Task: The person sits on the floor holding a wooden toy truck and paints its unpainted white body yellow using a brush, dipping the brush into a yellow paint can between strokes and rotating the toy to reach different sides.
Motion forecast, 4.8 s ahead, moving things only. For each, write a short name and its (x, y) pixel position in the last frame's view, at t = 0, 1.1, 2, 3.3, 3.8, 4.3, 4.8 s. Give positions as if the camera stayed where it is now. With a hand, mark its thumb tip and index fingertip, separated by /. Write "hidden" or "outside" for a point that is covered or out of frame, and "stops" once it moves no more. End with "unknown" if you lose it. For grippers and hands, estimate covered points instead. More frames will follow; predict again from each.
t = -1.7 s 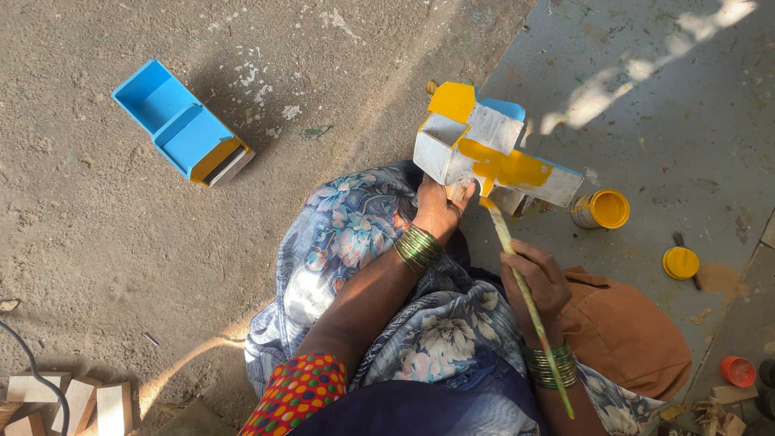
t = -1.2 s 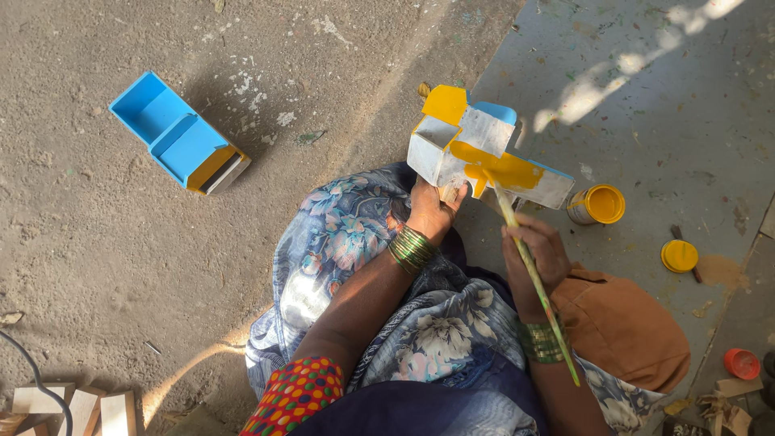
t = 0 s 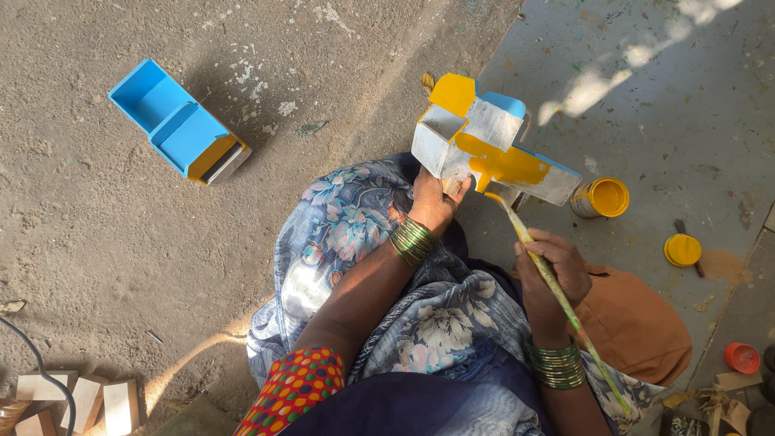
long green-handled paintbrush: (559, 296) (558, 284) (570, 273) (575, 265) (580, 263) (571, 272) (496, 287)
left hand: (433, 156)/(448, 154) (448, 161)/(457, 154) (463, 168)/(458, 152) (445, 162)/(456, 152) (461, 169)/(460, 151) (438, 155)/(452, 149) (431, 149)/(453, 144)
right hand: (515, 246)/(529, 247) (507, 218)/(522, 221) (510, 206)/(526, 209) (515, 206)/(532, 208) (520, 205)/(537, 207) (529, 213)/(543, 216) (464, 229)/(472, 229)

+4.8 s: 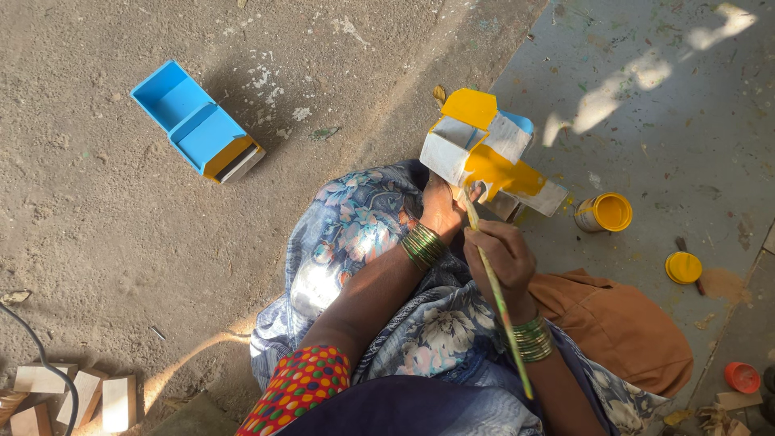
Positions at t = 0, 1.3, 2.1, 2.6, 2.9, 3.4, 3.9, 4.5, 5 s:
long green-handled paintbrush: (496, 292) (562, 263) (531, 310) (577, 297) (543, 290) (568, 294) (564, 282) (540, 296) (555, 298)
left hand: (437, 160)/(459, 157) (474, 189)/(465, 164) (447, 166)/(460, 159) (440, 161)/(456, 156) (439, 161)/(457, 157) (440, 162)/(460, 158) (440, 165)/(458, 162) (435, 162)/(455, 159) (440, 166)/(454, 160)
right hand: (468, 236)/(475, 235) (515, 205)/(524, 207) (488, 246)/(499, 253) (535, 233)/(548, 240) (493, 229)/(511, 236) (521, 227)/(538, 236) (525, 217)/(540, 224) (500, 236)/(515, 242) (510, 240)/(527, 247)

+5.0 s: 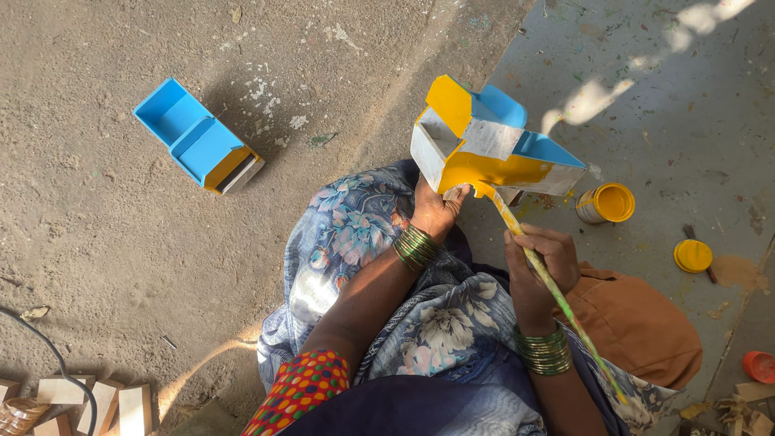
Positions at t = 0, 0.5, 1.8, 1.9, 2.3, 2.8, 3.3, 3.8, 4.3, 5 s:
partly painted wooden toy truck: (490, 145) (492, 145) (494, 144) (494, 144) (492, 145) (484, 146) (481, 147) (475, 151) (467, 165) (465, 171)
long green-handled paintbrush: (555, 291) (551, 291) (573, 288) (564, 291) (572, 274) (566, 284) (572, 284) (652, 264) (653, 230) (665, 227)
left hand: (438, 164)/(451, 157) (438, 161)/(452, 157) (439, 160)/(456, 157) (439, 160)/(456, 158) (433, 161)/(450, 157) (427, 164)/(441, 160) (424, 163)/(438, 158) (418, 164)/(434, 160) (419, 169)/(432, 165) (417, 169)/(430, 165)
right hand: (506, 234)/(523, 240) (507, 237)/(521, 241) (522, 227)/(539, 233) (506, 227)/(524, 233) (529, 217)/(543, 221) (521, 230)/(535, 236) (530, 230)/(546, 236) (621, 217)/(629, 223) (626, 217)/(636, 217) (641, 222)/(648, 216)

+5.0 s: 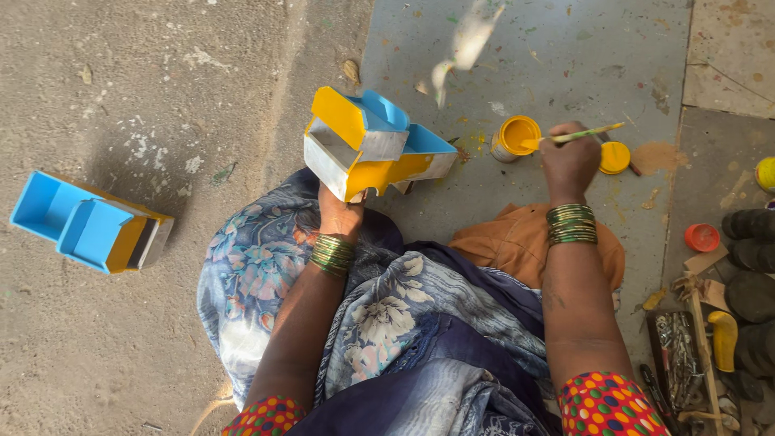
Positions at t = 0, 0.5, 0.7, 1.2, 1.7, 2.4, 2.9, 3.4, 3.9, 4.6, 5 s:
partly painted wooden toy truck: (377, 148) (376, 138) (380, 129) (390, 126) stops
long green-handled paintbrush: (572, 136) (610, 183) (563, 201) (476, 210) (481, 227) (468, 220) (507, 217) (541, 209) (562, 197) (570, 195) (580, 186)
left hand: (330, 163)/(342, 154) (335, 164)/(345, 156) (337, 164)/(351, 157) (346, 164)/(361, 156) (344, 165)/(360, 158) (346, 168)/(364, 161) (346, 167)/(363, 160) (341, 168)/(357, 161) stops
right hand: (550, 138)/(553, 131) (559, 157)/(573, 153) (511, 163)/(527, 158) (456, 165)/(456, 161) (442, 180)/(446, 178) (441, 171)/(441, 169) (460, 173)/(466, 173) (494, 164)/(502, 164) (513, 155)/(522, 156) (522, 155)/(534, 155) (533, 147)/(543, 146)

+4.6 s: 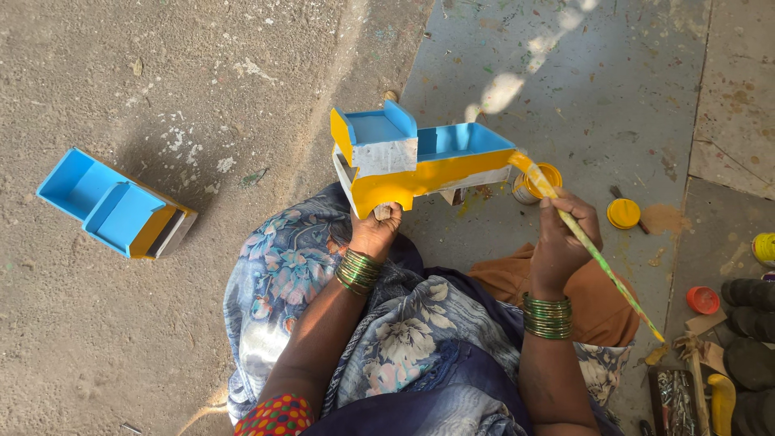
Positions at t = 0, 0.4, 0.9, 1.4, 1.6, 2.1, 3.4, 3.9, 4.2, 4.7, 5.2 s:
partly painted wooden toy truck: (414, 159) (414, 160) (419, 157) (418, 157) (417, 158) (414, 157) (385, 168) (392, 161) (407, 148) stops
long green-handled paintbrush: (589, 243) (598, 236) (531, 244) (561, 251) (516, 251) (573, 239) (571, 192) (608, 191) (632, 233) (508, 237) (528, 245)
left hand: (364, 188)/(380, 184) (361, 188)/(378, 183) (366, 185)/(381, 180) (367, 184)/(383, 180) (365, 186)/(382, 182) (364, 185)/(380, 180) (348, 186)/(358, 182) (352, 185)/(364, 179) (360, 182)/(373, 176) (370, 182)/(383, 176) (366, 182)/(380, 178)
right hand: (545, 200)/(557, 201) (556, 194)/(566, 195) (478, 200)/(488, 202) (514, 206)/(526, 208) (466, 213)/(475, 213) (539, 196)/(547, 198) (547, 190)/(549, 186) (582, 188)/(587, 183) (584, 196)/(594, 194) (492, 193)/(493, 189) (490, 202)/(494, 202)

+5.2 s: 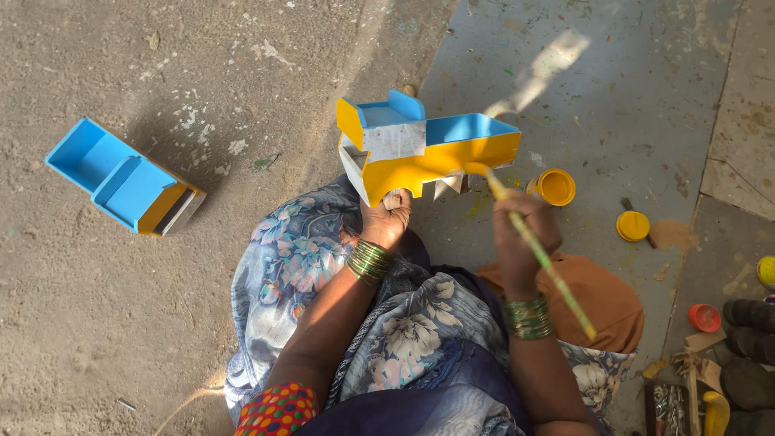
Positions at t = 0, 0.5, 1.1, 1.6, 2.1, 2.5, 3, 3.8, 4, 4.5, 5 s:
long green-handled paintbrush: (535, 247) (587, 234) (570, 240) (567, 249) (518, 263) (470, 287) (553, 258) (564, 267) (505, 265) (590, 253) (542, 261)
right hand: (501, 201)/(505, 202) (544, 194)/(556, 193) (534, 202)/(541, 205) (526, 210)/(536, 211) (496, 214)/(501, 215) (437, 239)/(442, 242) (516, 210)/(524, 212) (516, 216)/(528, 219) (456, 224)/(467, 227) (557, 207)/(566, 211) (506, 211)/(515, 213)

